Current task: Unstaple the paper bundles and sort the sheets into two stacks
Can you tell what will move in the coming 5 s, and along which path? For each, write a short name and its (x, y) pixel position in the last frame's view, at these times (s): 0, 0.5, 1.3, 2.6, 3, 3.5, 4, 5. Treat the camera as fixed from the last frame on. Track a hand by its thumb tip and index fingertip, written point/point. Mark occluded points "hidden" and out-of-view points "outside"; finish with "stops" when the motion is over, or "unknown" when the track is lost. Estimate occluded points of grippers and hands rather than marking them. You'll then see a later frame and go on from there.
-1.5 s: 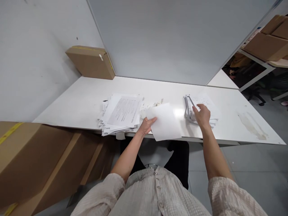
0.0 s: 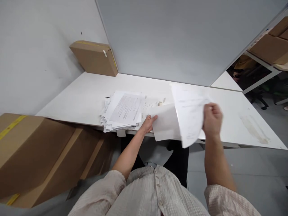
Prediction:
white sheet with sparse handwriting: (190, 114) (164, 122) (172, 111) (171, 130) (170, 129) (181, 121) (129, 108) (129, 108)
sheet with printed table columns: hidden (208, 110) (208, 110) (208, 110) (208, 110) (208, 110) (208, 110) (195, 104)
right hand: (206, 106)/(203, 107) (176, 118)/(176, 118) (178, 117)/(177, 114) (177, 131)/(176, 130) (176, 129)/(176, 129) (189, 123)/(188, 120) (145, 105)/(147, 105) (203, 106)/(200, 109)

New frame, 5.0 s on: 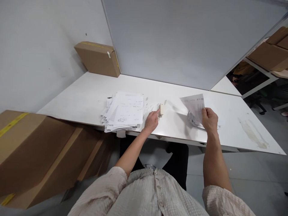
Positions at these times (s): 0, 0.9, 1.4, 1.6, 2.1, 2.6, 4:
sheet with printed table columns: (195, 107) (166, 122) (165, 122) (163, 122) hidden hidden hidden
text sheet with black-smudged edges: hidden (206, 110) (202, 102) (191, 109) (166, 123) (166, 123) (170, 128)
left hand: (157, 116)/(160, 109) (159, 118)/(162, 117) (158, 117)/(161, 115) (158, 117)/(160, 116) (156, 115)/(160, 116) (157, 116)/(160, 116) (161, 121)/(162, 124)
right hand: (203, 110)/(200, 112) (200, 112)/(202, 112) (207, 110)/(205, 109) (205, 117)/(200, 118) (178, 123)/(176, 126) (177, 123)/(178, 121) (179, 129)/(178, 128)

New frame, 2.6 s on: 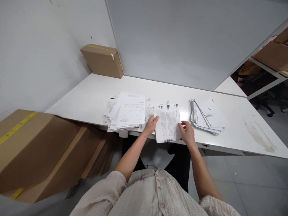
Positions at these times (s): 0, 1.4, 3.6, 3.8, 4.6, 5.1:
text sheet with black-smudged edges: (168, 124) (172, 129) (133, 110) stops
printed sheet with heading and short paragraphs: (211, 114) (211, 114) (211, 114) (211, 114) (204, 111) (180, 122)
left hand: (159, 117)/(162, 117) (163, 121)/(164, 125) (160, 117)/(164, 114) (157, 118)/(164, 113) (158, 117)/(164, 112) (167, 116)/(166, 115)
right hand: (179, 124)/(180, 122) (181, 130)/(180, 129) (156, 108)/(157, 106) (190, 108)/(191, 107) (209, 112)/(208, 112) (192, 127)/(188, 129)

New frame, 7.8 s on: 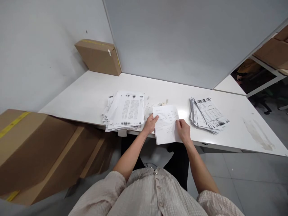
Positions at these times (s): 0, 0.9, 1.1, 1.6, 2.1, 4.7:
white sheet with faint scribbled notes: (167, 124) (178, 118) (178, 118) (172, 121) (178, 140) (123, 107)
left hand: (159, 116)/(160, 113) (164, 114)/(165, 115) (164, 115)/(165, 115) (159, 115)/(160, 115) (163, 130)/(161, 122) unknown
right hand: (177, 120)/(177, 123) (182, 118)/(183, 116) (182, 118)/(183, 117) (178, 120)/(178, 120) (186, 138)/(185, 136) (156, 107)/(158, 101)

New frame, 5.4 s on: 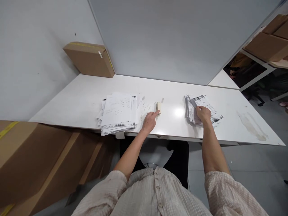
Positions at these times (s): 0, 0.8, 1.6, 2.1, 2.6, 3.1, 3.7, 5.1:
sheet with black blotches and diagrams: (205, 108) (202, 99) (168, 126) (167, 123) hidden hidden hidden hidden
sheet with large Chinese characters: hidden hidden (203, 107) (207, 104) (169, 122) (166, 122) (170, 114) (170, 128)
left hand: (153, 117)/(159, 110) (156, 116)/(156, 107) (159, 120)/(160, 118) (158, 117)/(159, 116) (155, 115)/(158, 116) (156, 116)/(159, 115) (159, 116)/(160, 111) (152, 117)/(159, 111)
right hand: (197, 107)/(197, 107) (207, 106)/(204, 106) (193, 106)/(196, 104) (222, 104)/(217, 104) (181, 114)/(179, 116) (179, 115)/(179, 112) (177, 118)/(176, 115) (176, 127)/(176, 128)

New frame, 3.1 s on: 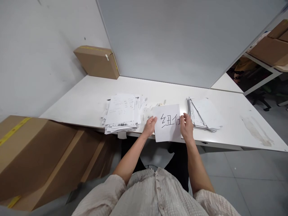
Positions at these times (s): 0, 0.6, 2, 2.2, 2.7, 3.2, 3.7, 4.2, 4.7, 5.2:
sheet with large Chinese characters: (168, 123) (172, 115) (171, 130) (171, 130) (179, 119) (128, 109) stops
white sheet with small rows of writing: (207, 112) (207, 112) (207, 112) (207, 112) (207, 112) (207, 112) (207, 112) (209, 104) (170, 129) (163, 127)
left hand: (158, 117)/(161, 116) (161, 116)/(163, 112) (154, 118)/(161, 112) (154, 118)/(161, 113) (157, 119)/(161, 114) (159, 117)/(160, 113) (154, 118)/(162, 112) (155, 117)/(161, 111) (162, 127)/(164, 125) (160, 124)/(160, 123)
right hand: (181, 117)/(181, 114) (178, 119)/(178, 116) (178, 128)/(177, 129) (178, 128)/(177, 130) (188, 120)/(187, 122) (143, 104)/(147, 105) (199, 113)/(205, 111) (211, 112)/(210, 113) (190, 121)/(187, 125) (201, 112)/(200, 114)

